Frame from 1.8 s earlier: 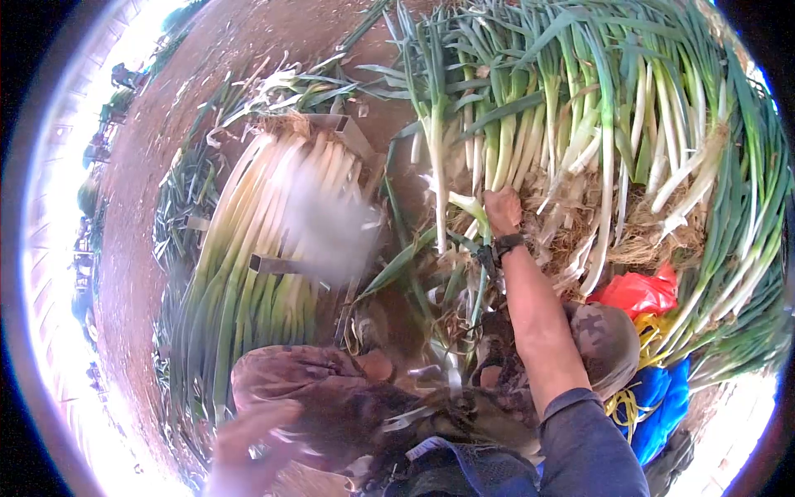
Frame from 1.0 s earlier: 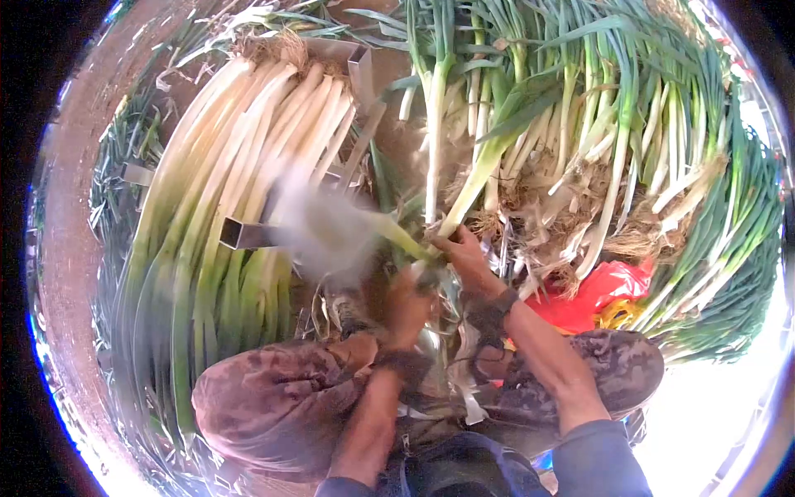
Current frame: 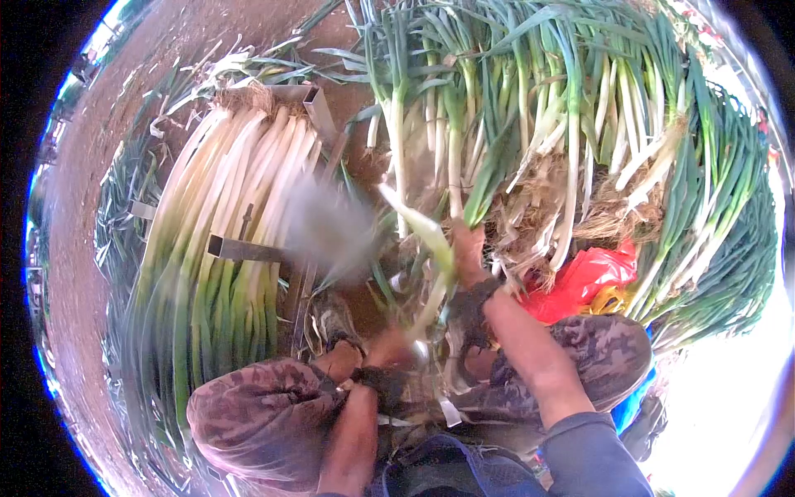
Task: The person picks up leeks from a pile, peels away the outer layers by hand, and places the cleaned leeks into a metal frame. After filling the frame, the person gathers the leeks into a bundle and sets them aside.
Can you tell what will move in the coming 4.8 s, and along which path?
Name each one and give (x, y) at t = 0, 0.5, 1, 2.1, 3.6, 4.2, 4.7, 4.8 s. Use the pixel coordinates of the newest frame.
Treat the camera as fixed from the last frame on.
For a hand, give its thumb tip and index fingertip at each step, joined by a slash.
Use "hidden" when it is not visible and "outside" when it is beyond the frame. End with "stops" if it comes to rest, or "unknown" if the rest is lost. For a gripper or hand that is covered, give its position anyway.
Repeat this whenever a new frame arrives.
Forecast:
bunch of leeks: (457, 242) (387, 194) (364, 213) (385, 205) (382, 206) (380, 209) (408, 251) (409, 260)
leek with green leaves and roots: hidden hidden hidden (493, 97) (482, 106) (489, 115) (442, 227) (441, 243)
left hand: (407, 351)/(401, 347) (402, 296)/(396, 290) (386, 285)/(383, 283) (413, 275)/(419, 276) (420, 278)/(419, 277) (415, 280)/(416, 278) (436, 303)/(438, 289) (439, 316)/(443, 300)
right hand: (449, 223)/(458, 220) (400, 184)/(407, 166) (387, 214)/(403, 204) (484, 150)/(491, 144) (478, 146)/(484, 145) (484, 174)/(494, 176) (432, 344)/(425, 309) (429, 360)/(419, 328)

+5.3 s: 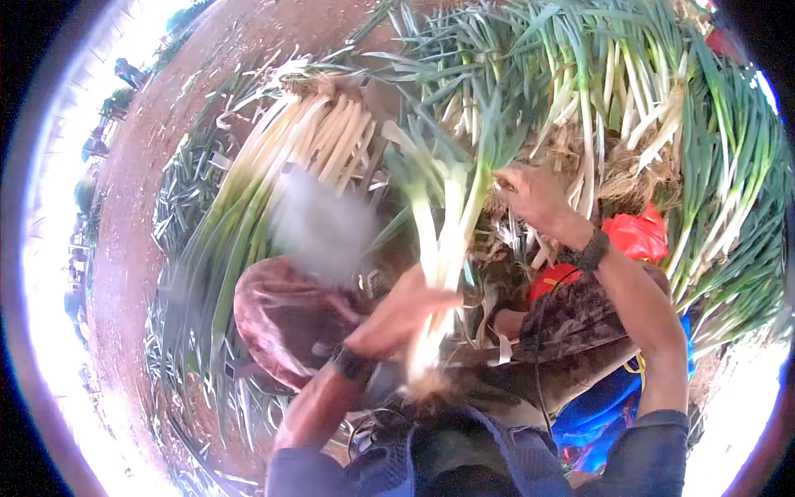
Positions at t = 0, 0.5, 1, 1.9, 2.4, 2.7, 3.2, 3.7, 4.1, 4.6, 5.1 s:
bunch of leeks: (445, 236) (404, 306) (396, 297) (380, 305) (324, 340) (425, 164) (489, 133) (520, 168) (520, 186) (442, 207) (450, 221)
left hand: (458, 299)/(462, 272) (399, 389)/(398, 369) (371, 372)/(391, 364) (357, 343)/(373, 337) (274, 366)/(282, 307) (177, 235)/(166, 141) (483, 248)/(445, 195) (462, 261)/(470, 242) (449, 228)/(409, 156) (123, 50)/(136, 15) (275, 41)/(285, 8)
right hand: (493, 195)/(497, 178) (483, 257)/(487, 251) (449, 266)/(438, 239) (507, 271)/(511, 267) (360, 316)/(323, 288) (361, 117)/(362, 48) (484, 108)/(439, 55) (533, 108)/(489, 47) (501, 137)/(472, 84) (404, 230)/(387, 138) (414, 233)/(393, 151)

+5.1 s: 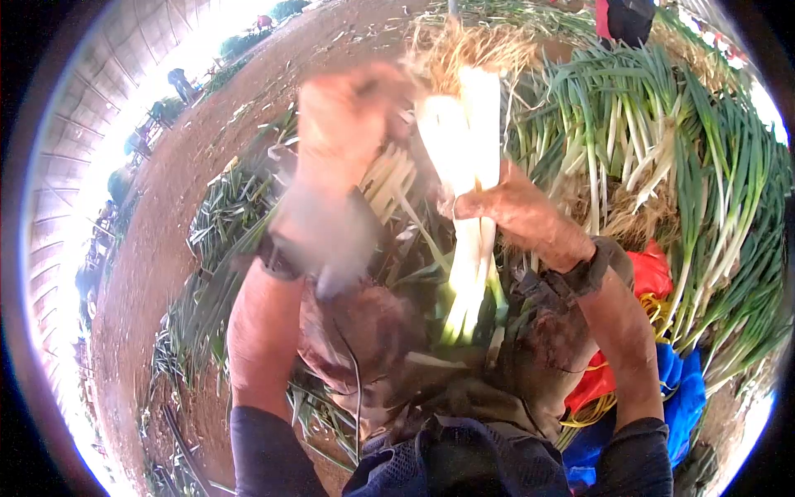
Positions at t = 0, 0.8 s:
bunch of leeks: (472, 205) (472, 189)
left hand: (390, 85)/(394, 69) (506, 222)/(477, 183)
right hand: (450, 204)/(439, 164) (462, 68)/(457, 57)

